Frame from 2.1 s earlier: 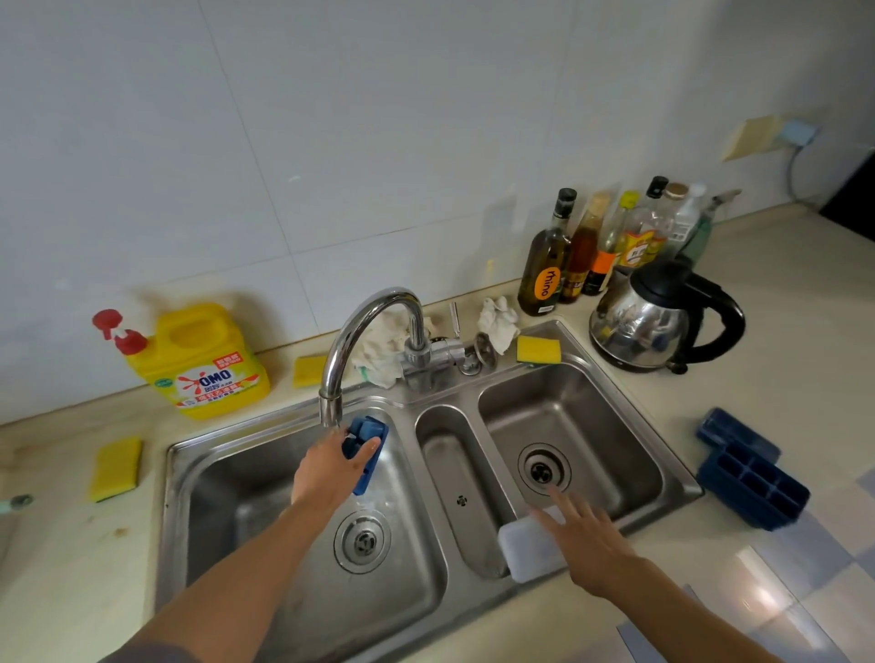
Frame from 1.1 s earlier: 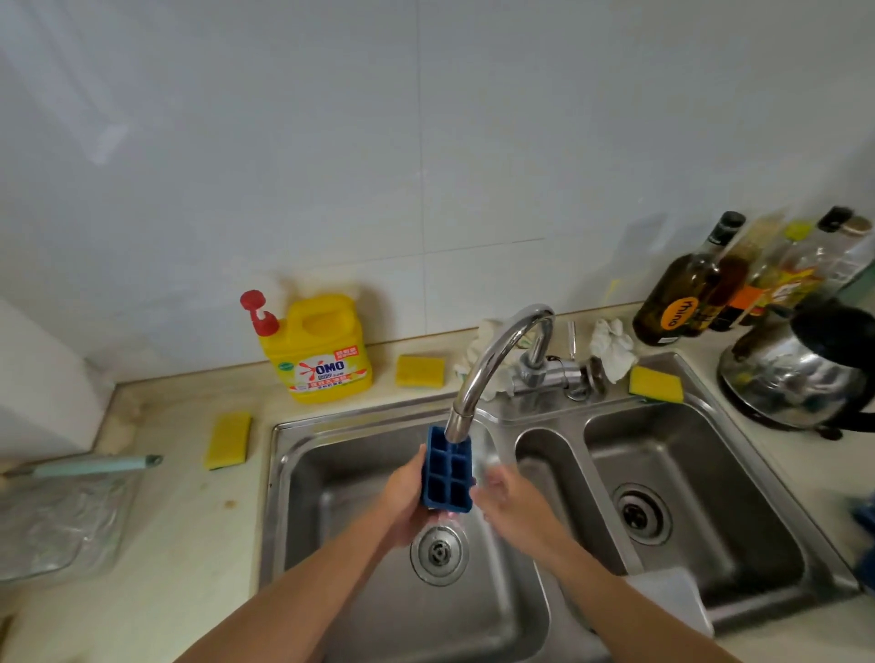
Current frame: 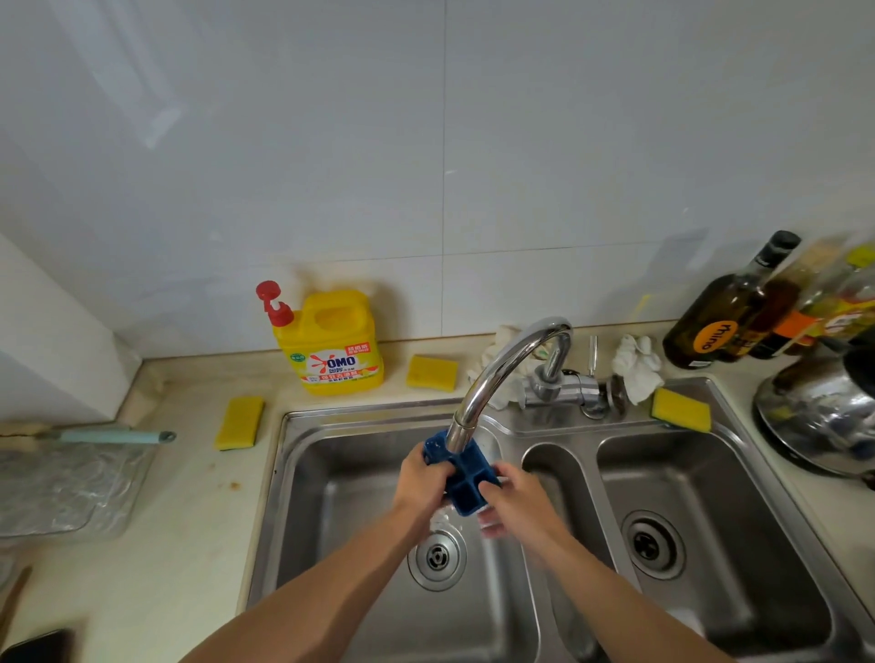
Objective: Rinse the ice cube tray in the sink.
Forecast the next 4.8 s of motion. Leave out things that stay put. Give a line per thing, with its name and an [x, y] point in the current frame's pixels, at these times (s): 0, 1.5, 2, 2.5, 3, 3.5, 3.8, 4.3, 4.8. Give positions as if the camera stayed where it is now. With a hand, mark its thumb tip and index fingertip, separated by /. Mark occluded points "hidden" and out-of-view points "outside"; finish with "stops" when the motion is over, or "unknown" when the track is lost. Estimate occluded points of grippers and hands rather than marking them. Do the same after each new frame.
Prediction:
left hand: [450, 472]/[453, 447] [425, 481]/[443, 470] [442, 471]/[447, 451] [422, 482]/[427, 449] [445, 477]/[454, 470] [427, 463]/[440, 462] [431, 473]/[445, 466] [437, 429]/[441, 442] [424, 451]/[438, 453]
right hand: [483, 487]/[476, 478] [455, 477]/[452, 455] [464, 465]/[461, 461] [474, 471]/[469, 462] [485, 468]/[471, 440] [485, 468]/[475, 461] [474, 462]/[469, 459] [475, 464]/[472, 467] [469, 452]/[469, 457]

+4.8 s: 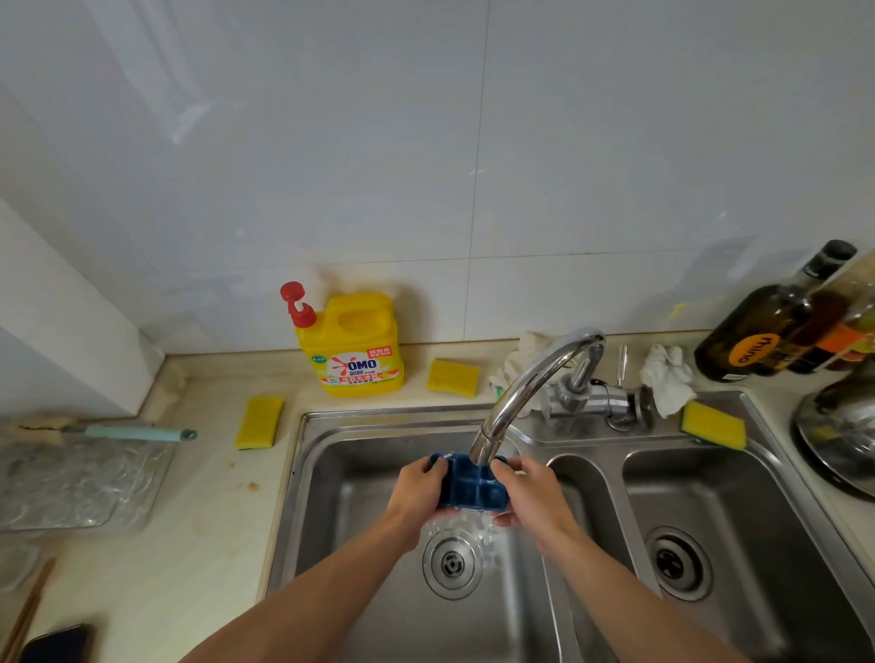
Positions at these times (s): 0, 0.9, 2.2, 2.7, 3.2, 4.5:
blue ice cube tray: [473, 484] [465, 460] [480, 504] [470, 486] [491, 478] [611, 497]
left hand: [445, 459]/[459, 462] [457, 476]/[461, 455] [464, 481]/[473, 476] [442, 476]/[453, 464] [457, 471]/[473, 466] [511, 525]/[506, 548]
right hand: [493, 463]/[493, 468] [473, 496]/[472, 482] [490, 493]/[485, 498] [496, 468]/[470, 498] [526, 445]/[490, 482] [616, 534]/[631, 501]

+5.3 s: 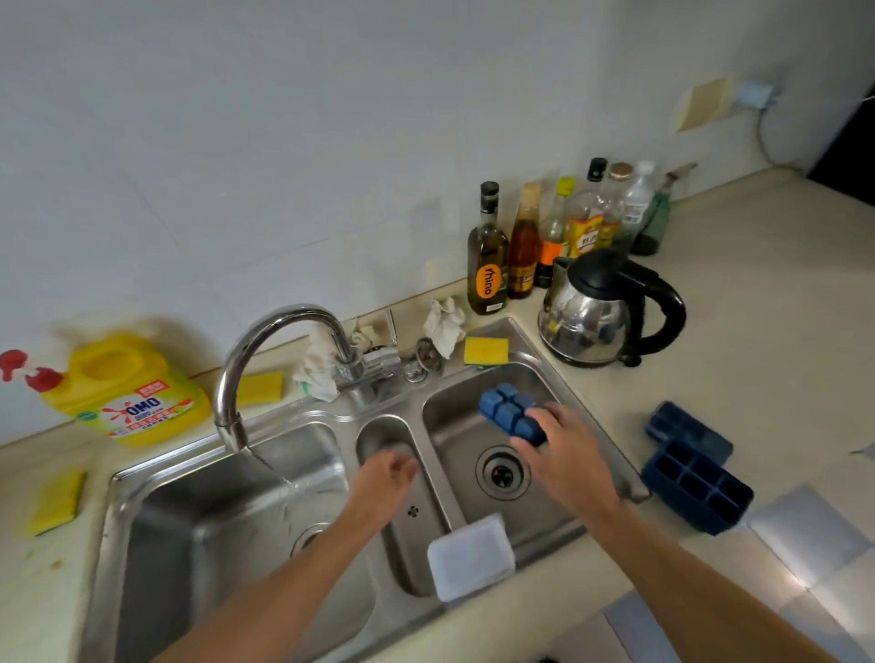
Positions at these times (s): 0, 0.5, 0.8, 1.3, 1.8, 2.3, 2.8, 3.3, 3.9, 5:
blue ice cube tray: [514, 413] [524, 429] [516, 342] [494, 294] [487, 354] [567, 428] [709, 478] [702, 482] [685, 475] [685, 475]
blue ice cube tray: [689, 433] [689, 433] [689, 433] [689, 433] [689, 433] [689, 433] [689, 433] [689, 433] [689, 433] [401, 457]
translucent plastic tray lid: [690, 429] [690, 429] [690, 429] [690, 429] [690, 429] [690, 429] [690, 429] [690, 429] [690, 429] [403, 452]
left hand: [412, 460]/[414, 474] [450, 463]/[455, 473] [450, 453]/[456, 467] [449, 442]/[452, 453] [426, 447]/[436, 456] [514, 442]/[503, 416] [662, 446]/[672, 454] [665, 451]/[687, 455] [658, 450]/[664, 456] [356, 459]/[395, 454]
right hand: [515, 438]/[530, 412] [534, 449]/[540, 424] [528, 378]/[537, 348] [512, 331]/[523, 297] [500, 382]/[511, 353] [584, 428]/[587, 420] [753, 461]/[750, 494] [753, 485]/[756, 494] [730, 442]/[735, 446] [449, 461]/[436, 467]

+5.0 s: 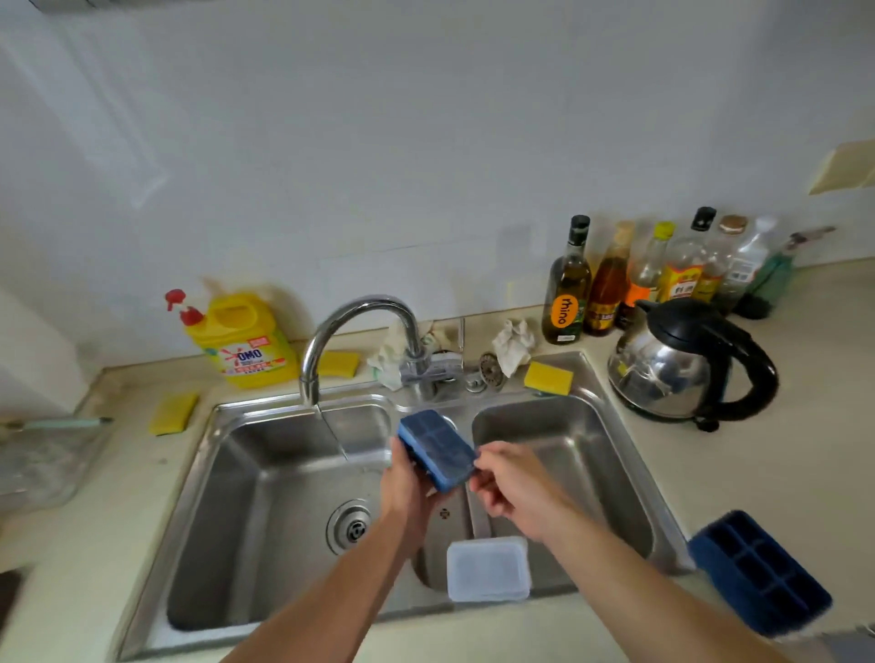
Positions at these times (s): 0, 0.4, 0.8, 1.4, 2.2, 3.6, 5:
blue ice cube tray: [436, 450] [341, 454] [330, 442] [327, 441] [333, 448] [342, 437] [325, 438]
translucent plastic tray lid: [439, 446] [341, 448] [329, 434] [324, 431] [323, 418] [404, 471] [440, 553]
left hand: [397, 438]/[432, 445] [315, 429]/[350, 449] [314, 403]/[340, 428] [319, 399]/[332, 428] [323, 412]/[331, 437] [329, 416]/[342, 429] [316, 417]/[324, 424]
right hand: [478, 464]/[465, 466] [322, 459]/[349, 439] [303, 441]/[321, 426] [303, 436]/[321, 422] [321, 428]/[334, 422] [415, 511]/[430, 471] [348, 463]/[365, 434]

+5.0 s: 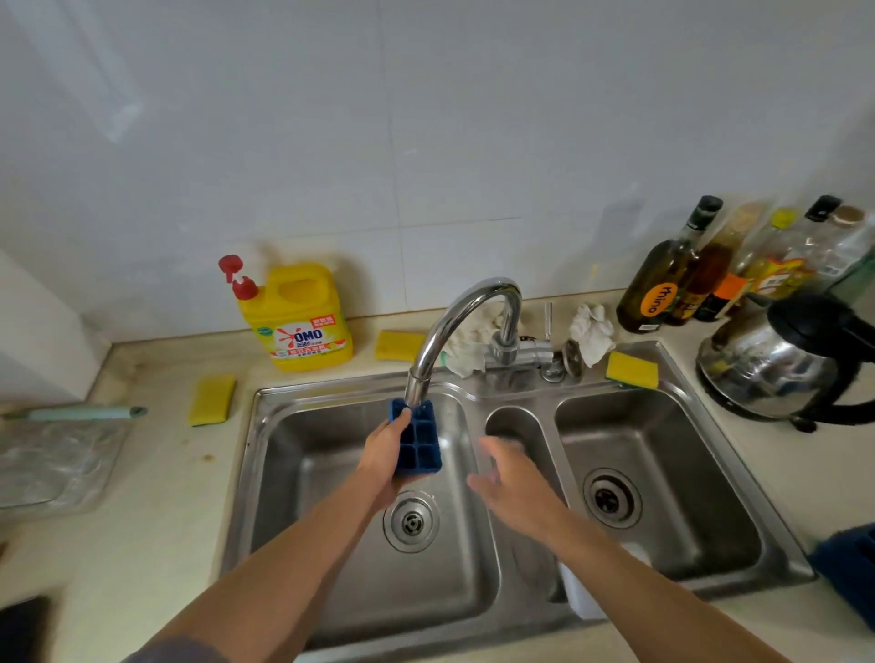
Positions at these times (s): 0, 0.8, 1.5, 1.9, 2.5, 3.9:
blue ice cube tray: [416, 437] [418, 430] [430, 421] [409, 423] [417, 428] [423, 446]
left hand: [412, 415]/[417, 422] [393, 440]/[406, 443] [407, 423]/[406, 424] [404, 434]/[395, 423] [408, 432]/[389, 408] [400, 455]/[410, 430]
right hand: [468, 474]/[473, 437] [434, 422]/[429, 417] [449, 429]/[440, 419] [425, 429]/[428, 410] [438, 435]/[429, 437] [446, 429]/[436, 428]

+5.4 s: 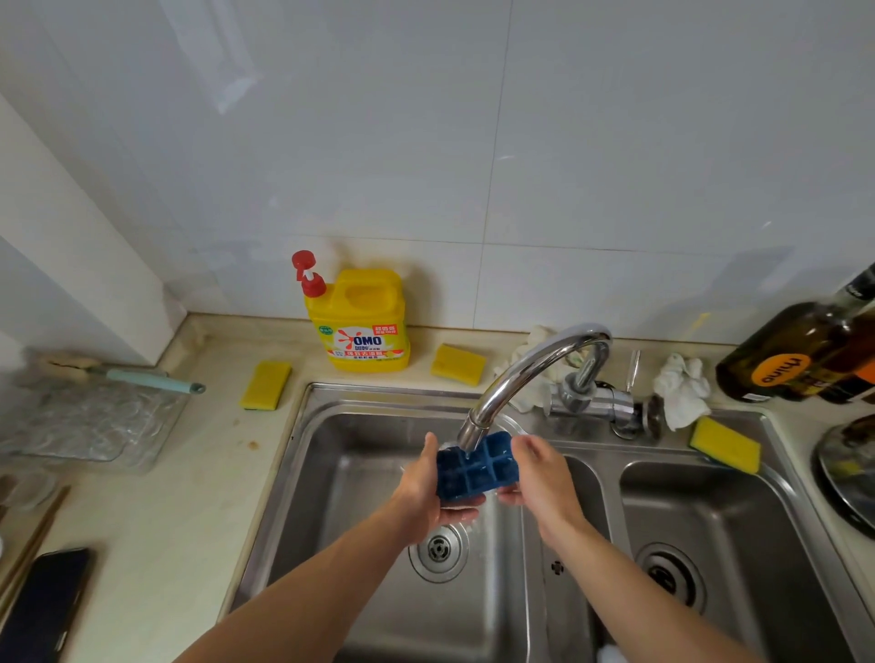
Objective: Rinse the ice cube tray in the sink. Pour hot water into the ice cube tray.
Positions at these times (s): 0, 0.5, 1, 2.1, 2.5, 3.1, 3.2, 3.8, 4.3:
blue ice cube tray: [476, 468] [473, 472] [452, 479] [530, 517] [521, 502] [468, 515] [482, 542] [479, 546] [556, 554]
left hand: [432, 434]/[465, 462] [462, 439]/[462, 456] [435, 447]/[435, 464] [516, 480]/[521, 489] [438, 496]/[441, 512] [409, 518]/[410, 533] [409, 517]/[407, 531] [412, 515]/[414, 527] [471, 547]/[487, 503]
right hand: [515, 438]/[500, 445] [527, 449]/[517, 457] [629, 370]/[647, 367] [552, 485]/[542, 507] [524, 515]/[532, 479] [466, 554]/[476, 508] [472, 559]/[480, 518] [470, 553]/[479, 512] [560, 565]/[566, 518]

